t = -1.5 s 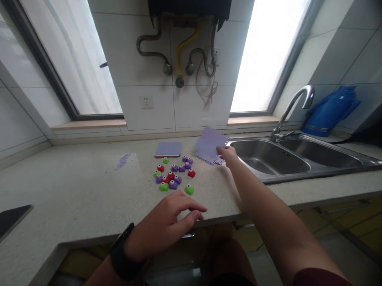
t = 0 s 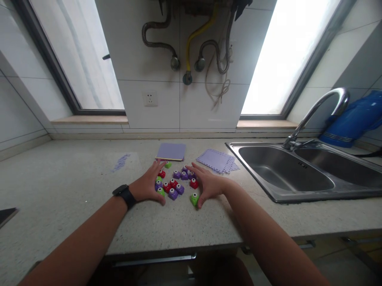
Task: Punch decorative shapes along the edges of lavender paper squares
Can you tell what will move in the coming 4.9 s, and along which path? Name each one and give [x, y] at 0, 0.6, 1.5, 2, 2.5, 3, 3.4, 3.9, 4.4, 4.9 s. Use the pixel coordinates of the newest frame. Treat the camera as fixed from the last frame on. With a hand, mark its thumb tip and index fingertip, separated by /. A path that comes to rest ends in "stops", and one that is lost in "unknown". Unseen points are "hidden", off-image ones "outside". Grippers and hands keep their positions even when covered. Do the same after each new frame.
stack of punched lavender papers: [217, 161] [217, 161] [217, 161] [211, 165] [213, 166] [217, 168] [218, 152] [220, 158] stops
left hand: [165, 204]/[167, 161] [170, 204]/[174, 165] [167, 180]/[168, 164] [206, 164]/[207, 165] [204, 155]/[204, 157] unknown
right hand: [200, 208]/[187, 165] [177, 204]/[173, 167] [224, 150]/[226, 146] [221, 158]/[226, 158] [222, 160]/[225, 158] [223, 157]/[225, 154] [225, 158]/[223, 151] [227, 160]/[224, 154] [226, 163]/[224, 156] [225, 163]/[223, 156]

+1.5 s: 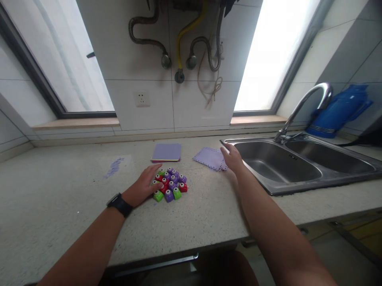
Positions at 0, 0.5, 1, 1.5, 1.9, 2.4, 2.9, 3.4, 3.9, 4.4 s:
stack of punched lavender papers: [211, 159] [208, 163] [210, 164] [214, 166] [214, 151] [216, 156] [216, 160] [217, 159] [214, 159] [214, 156]
left hand: [164, 183]/[164, 166] [203, 164]/[204, 164] [201, 154]/[200, 156] unknown
right hand: [220, 148]/[221, 144] [217, 156]/[222, 156] [218, 158]/[221, 155] [219, 155]/[221, 152] [222, 156]/[219, 150] [224, 158]/[220, 151] [223, 161]/[220, 154] [221, 161]/[219, 154] [221, 159]/[218, 154] [222, 156]/[220, 151]

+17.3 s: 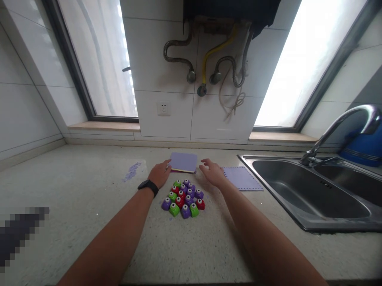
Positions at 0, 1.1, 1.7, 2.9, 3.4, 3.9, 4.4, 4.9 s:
plain lavender paper sheets: [183, 161] [184, 162] [191, 164] [191, 161] [192, 160] [193, 159] [192, 160] [197, 160]
yellow paper sheets: hidden [183, 172] [176, 162] [173, 156] [172, 157] [172, 158] [174, 158] [174, 165]
left hand: [175, 169]/[174, 163] [174, 170]/[173, 165] [174, 174]/[177, 172] [179, 166]/[178, 162] [177, 165]/[172, 155] [176, 164]/[176, 165] [174, 163]/[174, 162] [171, 164]/[169, 161]
right hand: [201, 165]/[202, 162] [198, 170]/[195, 167] [203, 165]/[205, 163] [198, 164]/[198, 162] [201, 162]/[200, 160] [201, 162]/[200, 160] [202, 163]/[201, 161] [206, 162]/[206, 162]

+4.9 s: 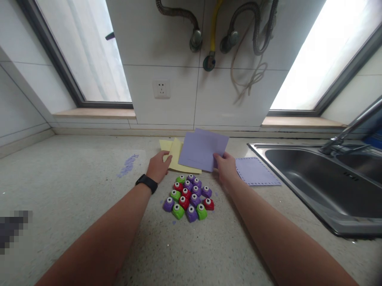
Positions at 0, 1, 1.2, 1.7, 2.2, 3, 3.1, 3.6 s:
plain lavender paper sheets: [202, 150] [194, 151] stops
yellow paper sheets: [177, 157] [163, 151] [163, 151] hidden hidden hidden hidden hidden
left hand: [173, 156]/[171, 153] [181, 155]/[181, 154] [178, 152]/[179, 153] [178, 154]/[168, 142] [178, 153]/[173, 146] [176, 153]/[174, 151] [177, 154]/[169, 143] [177, 154]/[172, 143]

